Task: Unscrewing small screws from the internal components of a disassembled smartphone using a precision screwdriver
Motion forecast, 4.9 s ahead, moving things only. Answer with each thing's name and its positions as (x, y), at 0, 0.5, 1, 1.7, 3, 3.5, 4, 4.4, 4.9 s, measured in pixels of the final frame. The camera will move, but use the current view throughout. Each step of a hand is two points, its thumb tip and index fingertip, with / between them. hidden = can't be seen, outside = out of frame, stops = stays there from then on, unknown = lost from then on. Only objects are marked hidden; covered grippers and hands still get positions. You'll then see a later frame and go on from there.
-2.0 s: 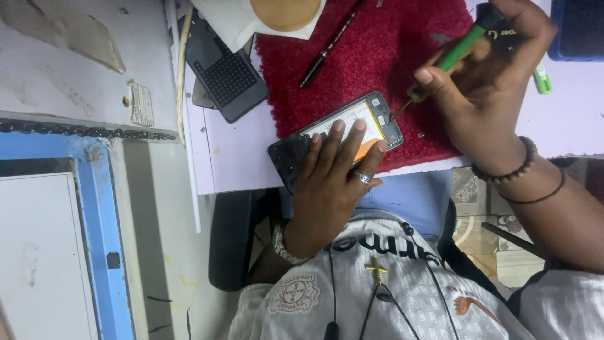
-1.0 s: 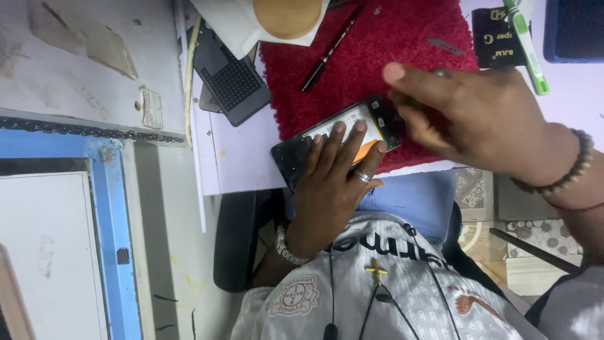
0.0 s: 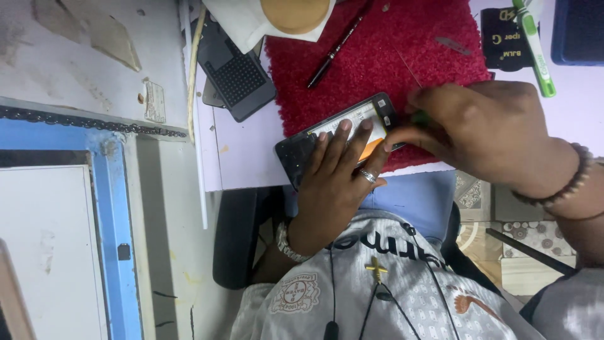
green precision screwdriver: (422, 116) (427, 116) (531, 33) (512, 45) (447, 73) (457, 72) (460, 74) (461, 78) (464, 78)
left hand: (383, 187)/(389, 141) (385, 185)/(390, 143) (387, 187)/(392, 143) (385, 185)/(390, 141) (402, 158)/(386, 139) (397, 142)/(394, 141) (398, 141)/(393, 140) (398, 142)/(390, 139) (390, 157)/(372, 138)
right hand: (395, 145)/(403, 93) (405, 138)/(419, 102) (502, 33)/(577, 7) (482, 43)/outside (418, 87)/(482, 27) (424, 89)/(499, 26) (426, 92)/(505, 28) (425, 97)/(508, 33) (424, 93)/(526, 34)

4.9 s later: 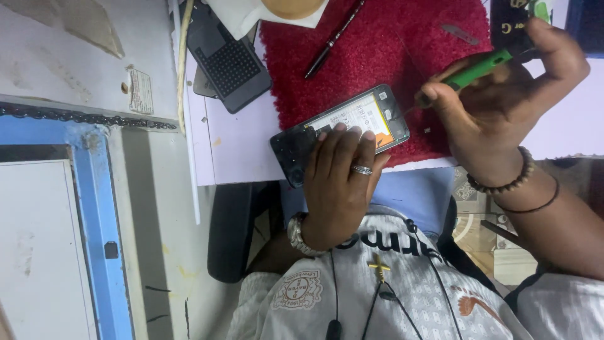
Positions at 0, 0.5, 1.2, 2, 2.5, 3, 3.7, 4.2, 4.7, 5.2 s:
green precision screwdriver: (472, 74) (447, 109) (447, 97) (447, 121) (457, 112) (425, 124) (430, 111) (444, 91) (443, 93) (483, 43)
right hand: (428, 88)/(542, 27) (411, 111)/(514, 88) (408, 128)/(445, 57) (404, 139)/(410, 85) (399, 130)/(407, 72) (388, 132)/(404, 95) (394, 132)/(424, 73) (410, 118)/(439, 59) (400, 114)/(427, 51) (450, 73)/(475, 6)

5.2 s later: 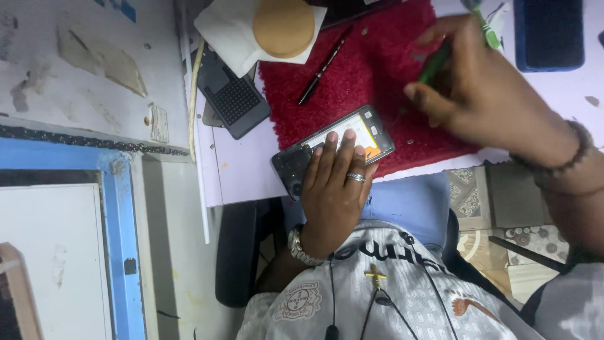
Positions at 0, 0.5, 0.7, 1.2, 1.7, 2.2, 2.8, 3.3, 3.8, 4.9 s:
opened smartphone with exposed battery: (333, 152) (334, 152) (335, 150) (346, 172) (339, 154) stops
green precision screwdriver: (435, 64) hidden hidden hidden (543, 34) stops
green precision screwdriver: hidden hidden hidden (484, 29) (458, 30) (457, 34) (444, 66) (435, 76) (435, 81) (447, 83)
left hand: (378, 165)/(364, 147) (381, 161)/(365, 147) (384, 162)/(366, 147) (373, 194)/(369, 189) (373, 183)/(366, 167) (368, 171)/(364, 170) (381, 189)/(365, 170) (396, 154)/(383, 134) (385, 140)/(388, 148) (398, 187)/(376, 155)

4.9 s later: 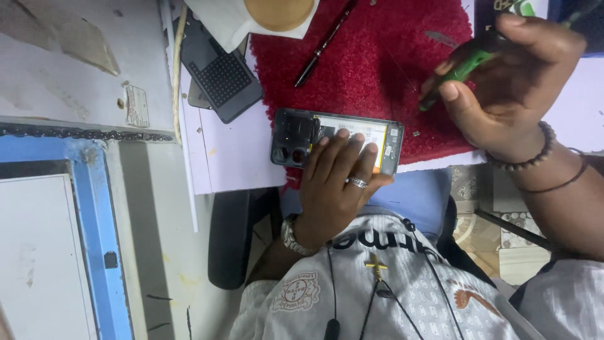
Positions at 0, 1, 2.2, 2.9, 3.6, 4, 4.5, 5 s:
green precision screwdriver: (462, 69) (438, 111) (441, 111) (450, 109) (460, 100) (552, 50) (534, 49) (540, 50)
right hand: (448, 85)/(512, 31) (409, 135)/(421, 82) (417, 133)/(442, 84) (423, 133)/(447, 82) (444, 112)/(506, 47) (527, 48)/(583, 48) (499, 45)/(594, 19) (507, 47)/outside

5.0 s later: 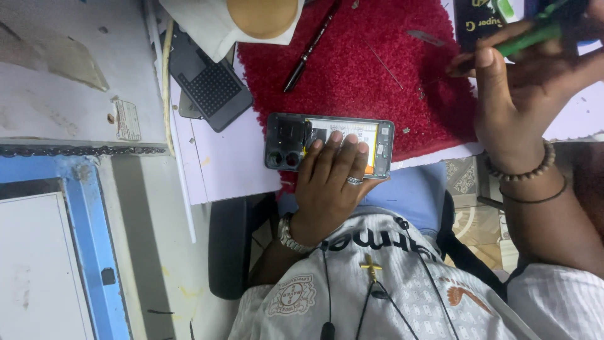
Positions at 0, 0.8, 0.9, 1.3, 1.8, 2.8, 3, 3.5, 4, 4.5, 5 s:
green precision screwdriver: (517, 44) (450, 86) (451, 85) (453, 87) (446, 89) (452, 92) (447, 94) (422, 120) (421, 114) (421, 110) (424, 115)
left hand: (388, 179)/(365, 145) (389, 179)/(365, 146) (389, 179)/(365, 147) (388, 180)/(365, 147) (389, 176)/(371, 148) (384, 163)/(376, 140) (383, 162)/(376, 140) (386, 166)/(373, 143) (371, 171)/(365, 152) (362, 150)/(362, 153) (360, 150)/(362, 153)
right hand: (486, 43)/(580, 11) (425, 85)/(499, 57) (425, 86)/(500, 58) (427, 88)/(504, 58) (420, 87)/(490, 61) (427, 90)/(501, 67) (424, 92)/(497, 69) (418, 128)/(458, 97) (375, 141)/(412, 120) (395, 140)/(419, 87) (389, 142)/(412, 105)

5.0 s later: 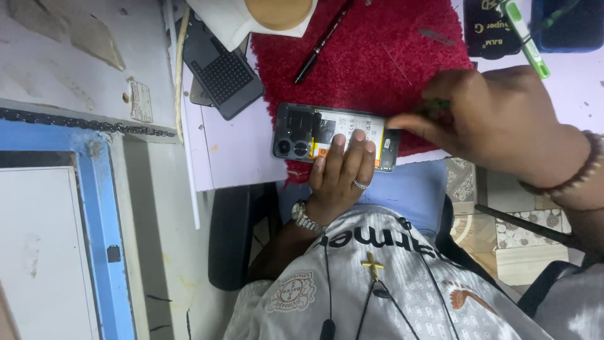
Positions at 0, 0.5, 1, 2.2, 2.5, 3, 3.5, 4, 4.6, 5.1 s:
green precision screwdriver: (435, 107) (428, 108) (442, 107) (519, 38) (519, 37) (512, 58) (467, 75) (461, 77) (465, 84) (438, 124)
left hand: (367, 144)/(370, 145) (369, 144)/(370, 145) (369, 144)/(371, 145) (370, 159)/(370, 145) (367, 150)/(370, 146) (367, 147)/(370, 144) (369, 144)/(371, 145) (370, 146)/(371, 145) (369, 143)/(371, 145) (367, 141)/(372, 146)
right hand: (399, 133)/(424, 96) (401, 138)/(425, 97) (399, 127)/(432, 105) (484, 41)/outside (482, 40)/outside (479, 58)/(577, 14) (431, 80)/(507, 35) (431, 78)/(507, 33) (431, 92)/(511, 48) (433, 135)/(478, 96)

